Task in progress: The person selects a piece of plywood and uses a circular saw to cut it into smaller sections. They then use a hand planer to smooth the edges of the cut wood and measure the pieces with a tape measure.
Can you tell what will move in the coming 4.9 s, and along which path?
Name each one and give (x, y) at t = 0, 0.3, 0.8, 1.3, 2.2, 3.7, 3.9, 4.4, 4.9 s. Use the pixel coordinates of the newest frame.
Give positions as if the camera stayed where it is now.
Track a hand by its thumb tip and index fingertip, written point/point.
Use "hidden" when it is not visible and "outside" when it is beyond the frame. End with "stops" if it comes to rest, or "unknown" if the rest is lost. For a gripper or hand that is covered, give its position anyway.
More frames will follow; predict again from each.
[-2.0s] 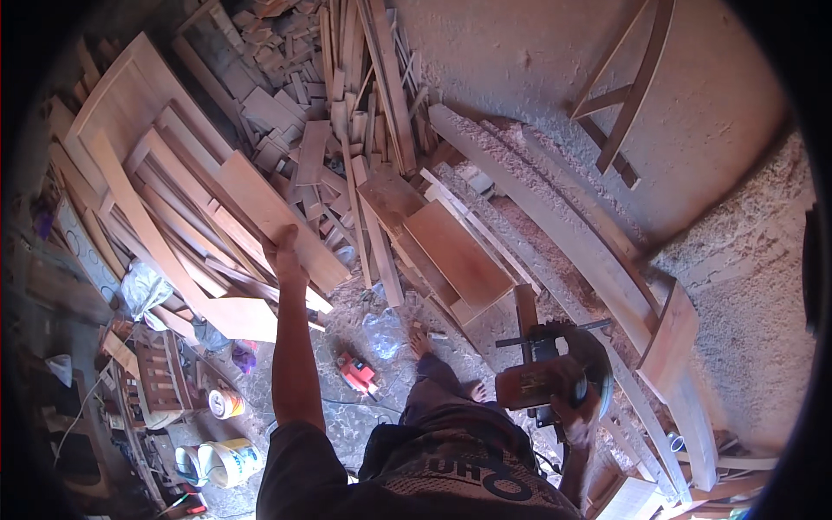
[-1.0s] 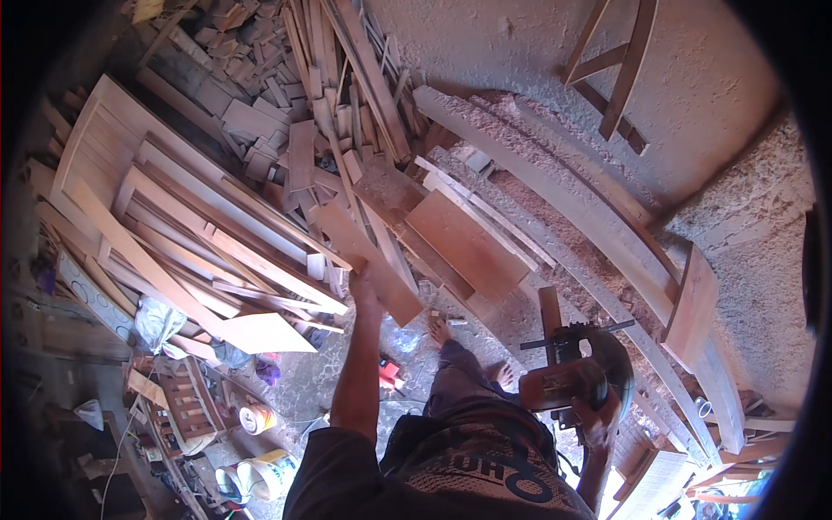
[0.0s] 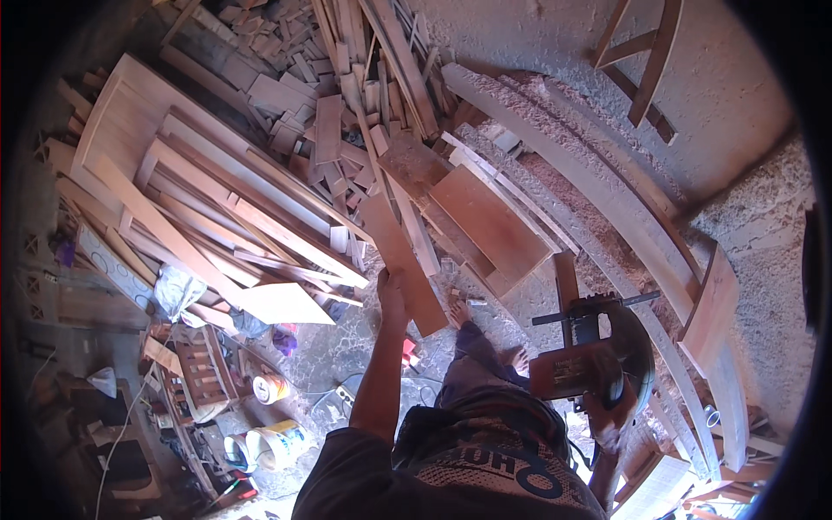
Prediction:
narrow wooden plank: (403, 264) (384, 316) (375, 383) (409, 377) (404, 372) (553, 252) (616, 298) (614, 322) (608, 318)
circular saw: (595, 361) (553, 345) (400, 319) (384, 305) (403, 295) (413, 308) stops
left hand: (400, 270)/(401, 262) (374, 322)/(377, 315) (379, 387)/(380, 386) (413, 381)/(422, 381) (421, 381)/(425, 383) (478, 264)/(473, 238) (521, 284)/(521, 264) (563, 302)/(570, 287) (580, 317)/(594, 298)
right hand: (591, 393)/(603, 367) (556, 389)/(566, 356) (406, 334)/(403, 312) (385, 323)/(369, 314) (410, 317)/(405, 314) (554, 272)/(556, 252) (611, 314)/(616, 292) (614, 340)/(624, 319) (609, 342)/(615, 324)

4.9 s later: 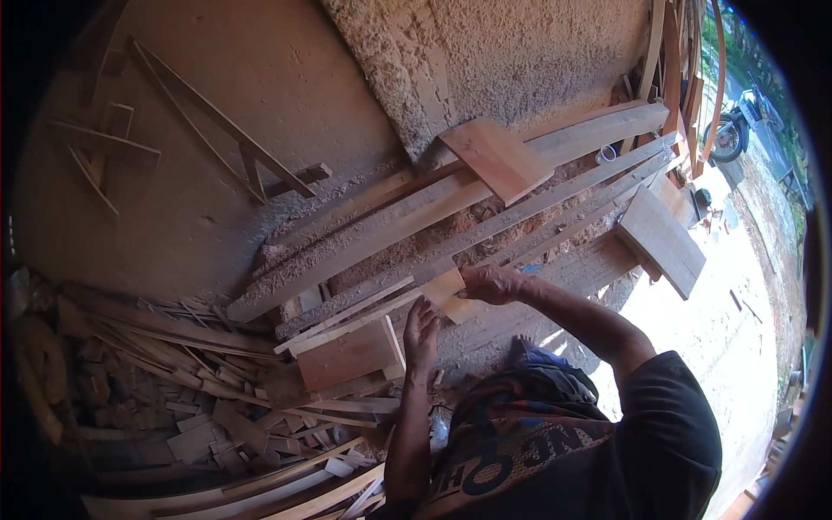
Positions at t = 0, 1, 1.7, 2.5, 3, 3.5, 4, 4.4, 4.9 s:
narrow wooden plank: (449, 290) (448, 294) (447, 294) (520, 295) (558, 280) (565, 276) (548, 269) stops
left hand: (438, 318)/(428, 298) (448, 312)/(444, 294) (449, 311)/(444, 294) (481, 321)/(474, 309) (499, 345)/(492, 343) (501, 352)/(492, 349) (481, 378)/(475, 374) (405, 394)/(406, 392) (352, 375)/(360, 371)
right hand: (464, 298)/(452, 287) (507, 317)/(497, 286) (497, 326)/(487, 297) (546, 301)/(541, 292) (589, 278)/(583, 266) (583, 262)/(579, 252) (533, 235)/(529, 234) (458, 299)/(453, 297) (389, 312)/(391, 309)

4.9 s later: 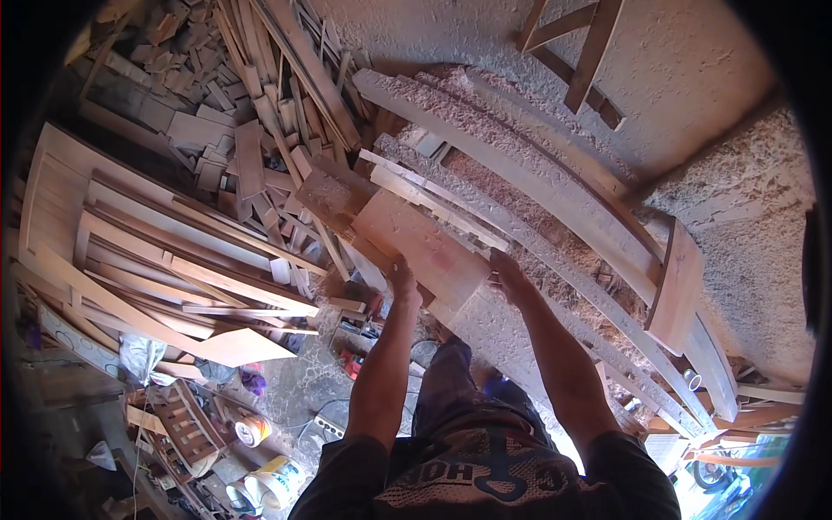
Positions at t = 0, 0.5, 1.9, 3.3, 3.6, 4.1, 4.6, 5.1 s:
red electric planer: (355, 365) (355, 365) (355, 365) (355, 365) (355, 365) (355, 365) (356, 370) (323, 447)
wide wooden board: (421, 247) (363, 276) (381, 272) (398, 256) stops
small wooden block: (442, 309) (465, 304) (465, 326) hidden hidden hidden hidden hidden
left hand: (396, 252)/(404, 253) (368, 280)/(387, 261) (393, 292)/(382, 275) (437, 412)/(434, 410) (448, 412)/(445, 408) (445, 407)/(440, 402) (441, 404)/(437, 402) (443, 412)/(442, 410)
right hand: (491, 257)/(490, 251) (500, 285)/(499, 275) (487, 339)/(482, 310) (463, 373)/(453, 352) (415, 405)/(411, 395) (380, 385)/(379, 378) (353, 373)/(344, 362) (323, 437)/(321, 433)

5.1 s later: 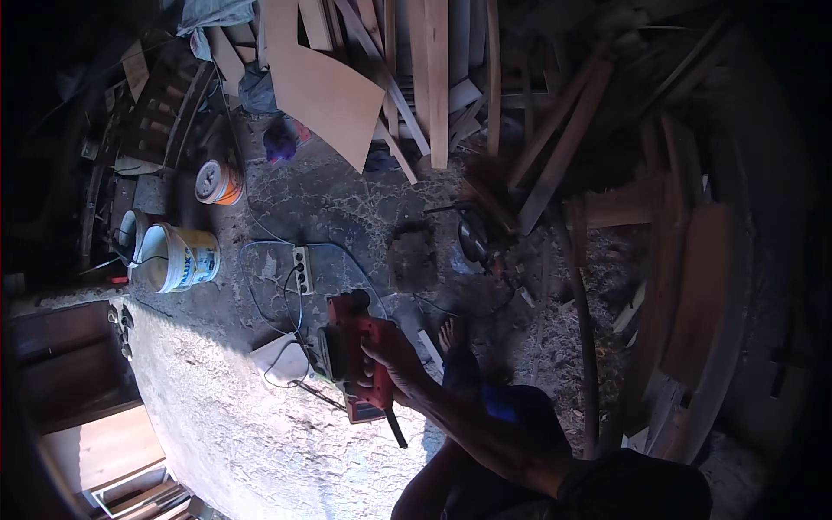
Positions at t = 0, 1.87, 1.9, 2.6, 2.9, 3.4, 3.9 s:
red electric planer: (359, 356) (684, 417) (684, 411) (749, 226) (745, 274) (746, 265) (682, 412)
wide wooden board: (698, 296) (687, 275) (689, 272) (696, 292) (685, 304) (688, 316) (699, 281)
left hand: (480, 412)/(474, 406) (643, 353)/(656, 316) (644, 353)/(658, 316) (649, 378)/(672, 321) (648, 376)/(673, 317) (651, 376)/(673, 319) (657, 360)/(666, 324)
right hand: (371, 340)/(364, 323) (680, 449)/(685, 435) (675, 445)/(687, 429) (774, 196)/(750, 199) (776, 254)/(748, 257) (777, 241)/(751, 242) (675, 441)/(689, 423)

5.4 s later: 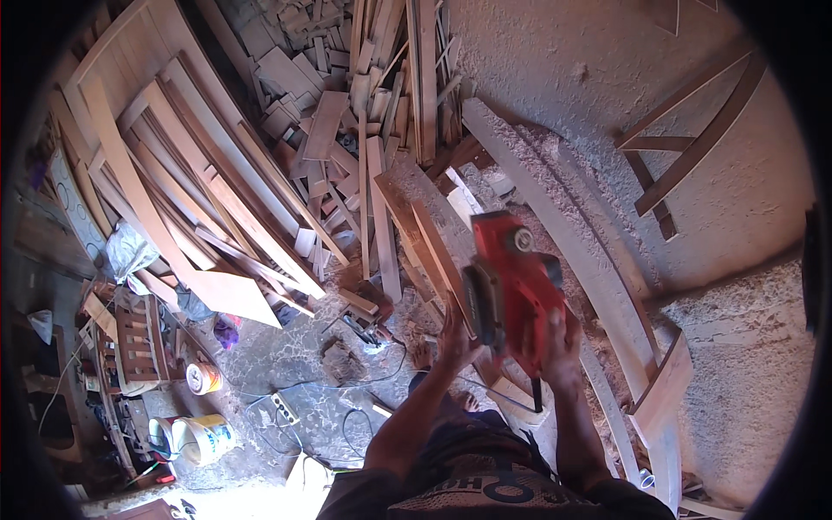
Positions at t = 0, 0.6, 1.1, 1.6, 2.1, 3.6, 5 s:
red electric planer: (515, 289) (569, 378) (552, 371) (524, 354) (498, 346) (421, 206) (445, 274)
wide wooden board: (441, 264) (428, 233) (427, 233) (449, 267) (449, 262) (464, 280) (444, 253)
left hand: (486, 332)/(454, 294) (452, 248)/(431, 220) (452, 245)/(433, 221) (485, 329)/(453, 293) (465, 319)/(473, 313) (500, 344)/(461, 302) (493, 332)/(477, 316)
right hand: (551, 305)/(533, 317) (596, 384)/(576, 391) (576, 379)/(557, 399) (546, 380)/(534, 383) (509, 359)/(508, 369) (419, 172)/(426, 196) (462, 254)/(467, 281)

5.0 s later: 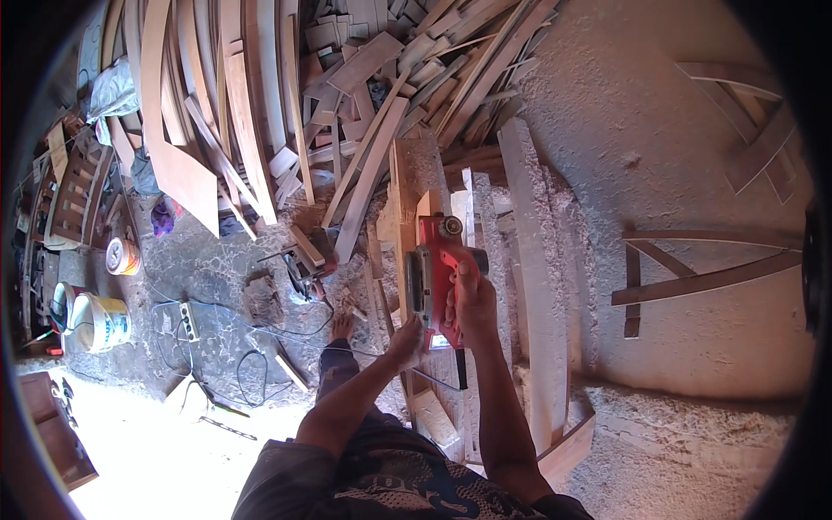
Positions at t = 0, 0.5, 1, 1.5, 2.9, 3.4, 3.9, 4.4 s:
red electric planer: (442, 276) (443, 236) (485, 208) (505, 427) (497, 444) (494, 454) (355, 397) (250, 296)
wide wooden board: (428, 247) (438, 309) (434, 275) (444, 232) (431, 306) (439, 302) (439, 302) hidden
left hand: (441, 343)/(431, 321) (444, 352)/(428, 299) (447, 355)/(427, 299) (466, 280)/(448, 224) (401, 344)/(403, 330) (365, 353)/(365, 358) (326, 401)/(326, 399) (318, 404)/(315, 399)
right hand: (471, 267)/(458, 292) (465, 204)/(456, 228) (516, 244)/(494, 235) (522, 453)/(498, 445) (514, 458)/(493, 450) (504, 471)/(483, 467) (351, 422)/(363, 406) (263, 309)/(255, 288)

